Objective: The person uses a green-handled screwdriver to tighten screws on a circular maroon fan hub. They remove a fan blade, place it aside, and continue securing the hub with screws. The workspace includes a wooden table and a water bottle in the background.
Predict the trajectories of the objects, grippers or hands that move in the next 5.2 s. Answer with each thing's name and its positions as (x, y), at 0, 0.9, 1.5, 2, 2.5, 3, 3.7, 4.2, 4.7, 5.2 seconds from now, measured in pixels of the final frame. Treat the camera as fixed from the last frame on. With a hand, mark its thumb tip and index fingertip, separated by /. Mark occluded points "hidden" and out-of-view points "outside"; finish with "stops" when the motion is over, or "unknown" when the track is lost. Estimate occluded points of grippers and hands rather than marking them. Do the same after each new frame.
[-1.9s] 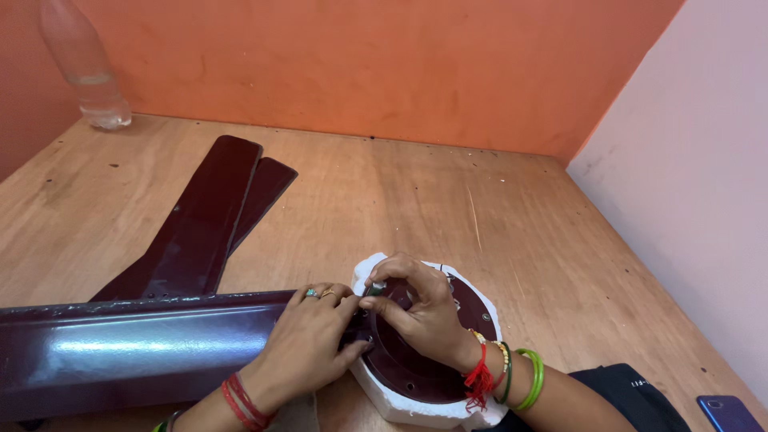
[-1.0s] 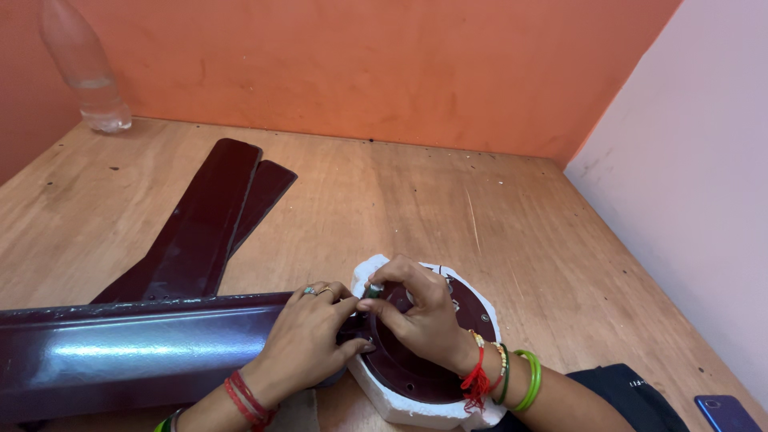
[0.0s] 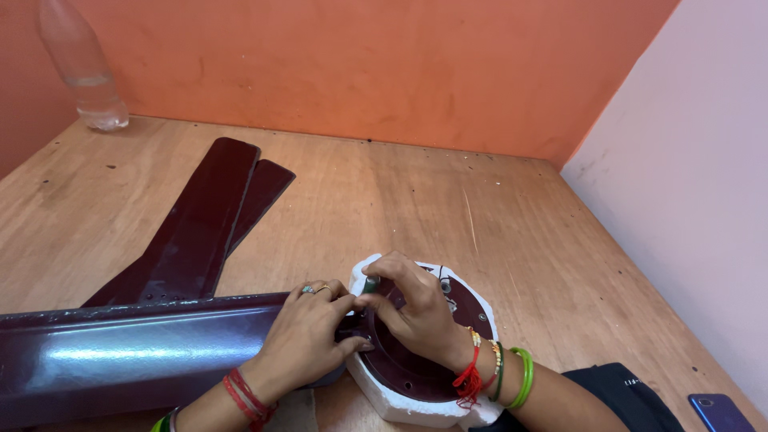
left hand: (366, 347)/(360, 302) (368, 347)/(358, 305) (369, 348)/(358, 305) (367, 348)/(360, 304) (369, 347)/(359, 302) (367, 348)/(360, 305) (367, 349)/(358, 307) (368, 348)/(359, 306) (368, 348)/(359, 305) (359, 361)/(359, 301)
right hand: (360, 297)/(369, 272) (371, 292)/(364, 273) (370, 291)/(365, 273) (368, 293)/(366, 267) (379, 286)/(371, 275) (369, 294)/(368, 282) (362, 300)/(373, 275) (360, 301)/(372, 276) (369, 291)/(375, 275) (365, 298)/(371, 278)

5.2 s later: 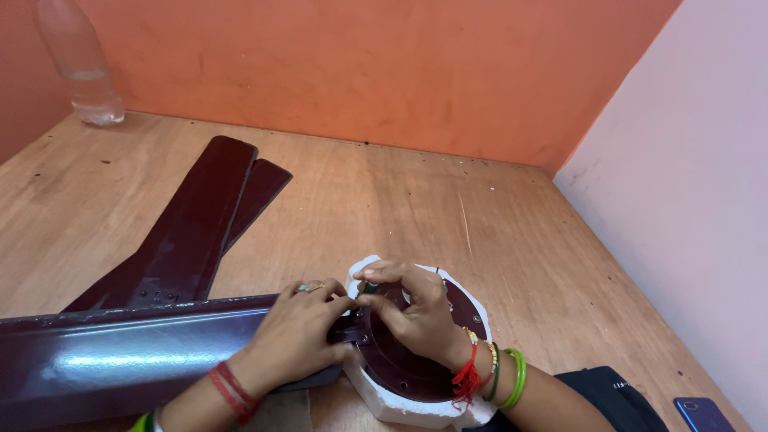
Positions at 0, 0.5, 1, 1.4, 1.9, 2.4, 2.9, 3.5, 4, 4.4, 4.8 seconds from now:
maroon fan blade: (132, 365) (142, 379) (139, 377) (137, 375) (131, 376) (126, 378) (129, 380) (128, 381) stops
left hand: (355, 362)/(356, 303) (307, 407)/(337, 295) stops
right hand: (363, 299)/(370, 278) (374, 293)/(362, 278) (375, 289)/(370, 266) (367, 298)/(366, 280) (364, 301)/(366, 276) (368, 293)/(366, 277) (371, 290)/(368, 271) (366, 293)/(370, 276) (371, 291)/(370, 273) (375, 289)/(374, 274) (370, 297)/(372, 273)

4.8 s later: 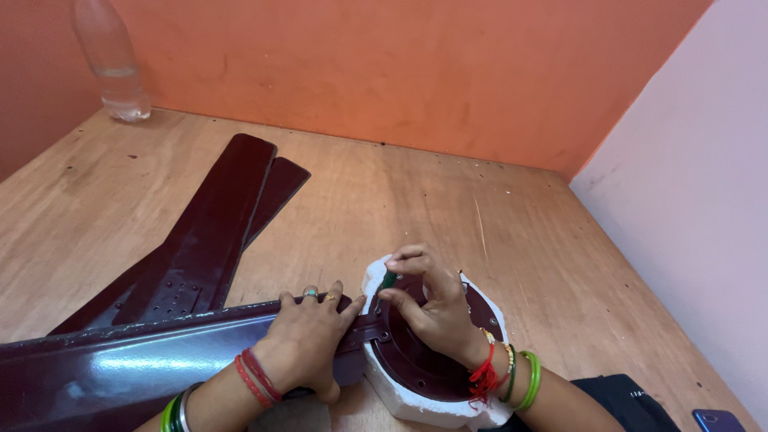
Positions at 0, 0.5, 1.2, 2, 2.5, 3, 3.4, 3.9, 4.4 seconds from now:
maroon fan blade: (151, 367) (152, 368) (153, 371) (155, 374) (157, 382) (155, 376) (148, 367) (174, 364) (172, 364)
left hand: (321, 401)/(358, 295) (322, 400)/(357, 294) (322, 402)/(358, 294) (327, 401)/(358, 294) (346, 416)/(356, 292) (355, 308)/(370, 300) (371, 307)/(377, 299) (374, 315)/(373, 299) (370, 316)/(376, 294)
right hand: (388, 293)/(392, 270) (381, 295)/(392, 269) (391, 288)/(385, 268) (391, 288)/(390, 267) (393, 287)/(386, 272) (401, 279)/(383, 260) (401, 272)/(395, 251) (400, 280)/(391, 263) (388, 291)/(395, 272)

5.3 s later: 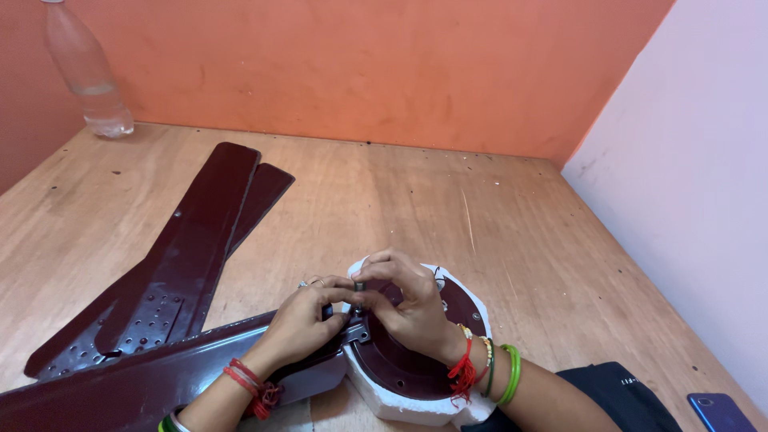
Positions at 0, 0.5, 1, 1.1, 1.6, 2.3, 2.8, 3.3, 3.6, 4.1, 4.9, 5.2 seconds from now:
green-handled screwdriver: (359, 290) (358, 284) (358, 288) (358, 287) (359, 286) (355, 287) (367, 285) (380, 278) (373, 284) (370, 288) (374, 284) (378, 280)
maroon fan blade: (144, 386) (139, 393) (140, 393) (140, 393) (141, 393) (143, 391) (140, 392) (150, 395) (150, 395) (150, 395) (116, 386) (95, 303)
small metal screw: hidden (354, 311) (353, 310) (353, 309) (353, 311) (352, 310) (346, 301) hidden hidden hidden outside outside
left hand: (342, 318)/(357, 302) (348, 318)/(350, 308) (347, 319)/(354, 301) (348, 318)/(356, 301) (350, 319)/(350, 307) (352, 315)/(353, 296) (347, 299)/(345, 294) (341, 375)/(342, 369) (376, 429)/(373, 426) outside/(373, 423) (313, 319)/(314, 313) (288, 272)/(298, 252)
right hand: (359, 295)/(360, 276) (365, 289)/(357, 272) (376, 287)/(359, 273) (377, 286)/(358, 271) (366, 286)/(357, 267) (359, 298)/(355, 276) (367, 290)/(372, 260) (379, 286)/(392, 248) (370, 289)/(378, 257) (367, 293)/(375, 258) (372, 288)/(378, 256) (376, 285)/(387, 252)

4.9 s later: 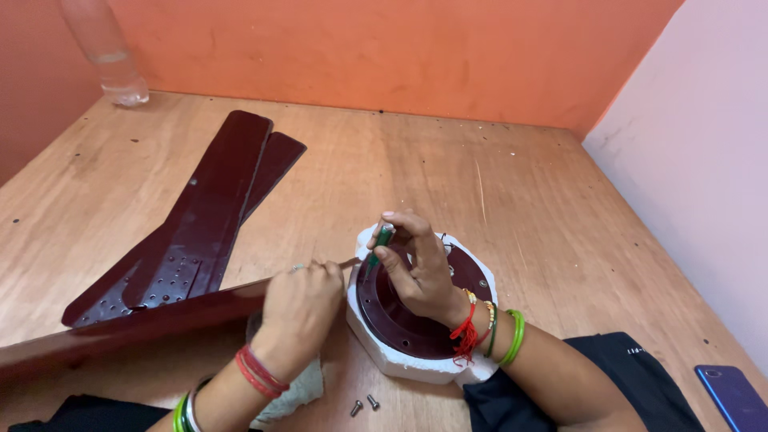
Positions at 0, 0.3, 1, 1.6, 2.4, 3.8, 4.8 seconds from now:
green-handled screwdriver: (380, 246) (384, 242) (378, 251) (374, 253) (373, 253) (472, 193) (448, 194)
maroon fan blade: (138, 330) (114, 249) (184, 179) (174, 199) (196, 198) (183, 190) (183, 190)
round maroon fan hub: (424, 300) (424, 300) (424, 300) (424, 300) (424, 300) (424, 300) (384, 305)
white foam packing tray: (422, 322) (422, 322) (422, 322) (422, 322) (422, 322) (422, 322) (384, 326)
small metal screw: (356, 408) (356, 408) (356, 408) (356, 408) (356, 408) (339, 327) (315, 316)
left hand: (322, 280)/(323, 275) (297, 233)/(307, 214) (150, 241)/(164, 215) (221, 249)/(173, 217) (206, 247)/(184, 222) (328, 331)/(325, 323) (326, 316)/(319, 306)
right hand: (379, 250)/(385, 218) (383, 248)/(393, 214) (375, 254)/(380, 223) (370, 258)/(374, 226) (370, 258)/(373, 226) (461, 194)/(453, 192) (425, 191)/(421, 178)

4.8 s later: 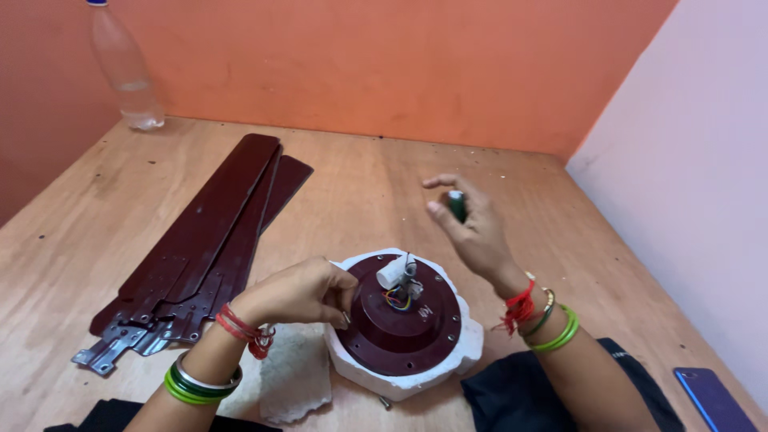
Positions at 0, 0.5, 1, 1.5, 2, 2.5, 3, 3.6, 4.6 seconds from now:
green-handled screwdriver: (457, 208) (393, 282) (406, 273) (391, 282) (383, 278) (380, 281) (369, 271) (362, 276) (367, 277)
round maroon fan hub: (397, 313) (401, 293) stops
white foam packing tray: (397, 334) (402, 313) stops
small metal screw: (347, 318) (363, 316) (377, 315) (368, 310) (363, 310) (364, 310) hidden hidden (358, 313)
left hand: (342, 324)/(336, 315) (353, 329)/(357, 319) (360, 327)/(364, 319) (361, 330)/(358, 301) (359, 331)/(362, 303) (356, 325)/(363, 300) (359, 326)/(361, 308) (364, 329)/(360, 304) (366, 334)/(353, 310)
right hand: (436, 205)/(432, 192) (385, 288)/(379, 288) (389, 282)/(392, 256) (380, 296)/(385, 261) (380, 287)/(380, 238) (371, 298)/(378, 251) (363, 285)/(362, 247) (365, 292)/(357, 250) (364, 293)/(366, 248)

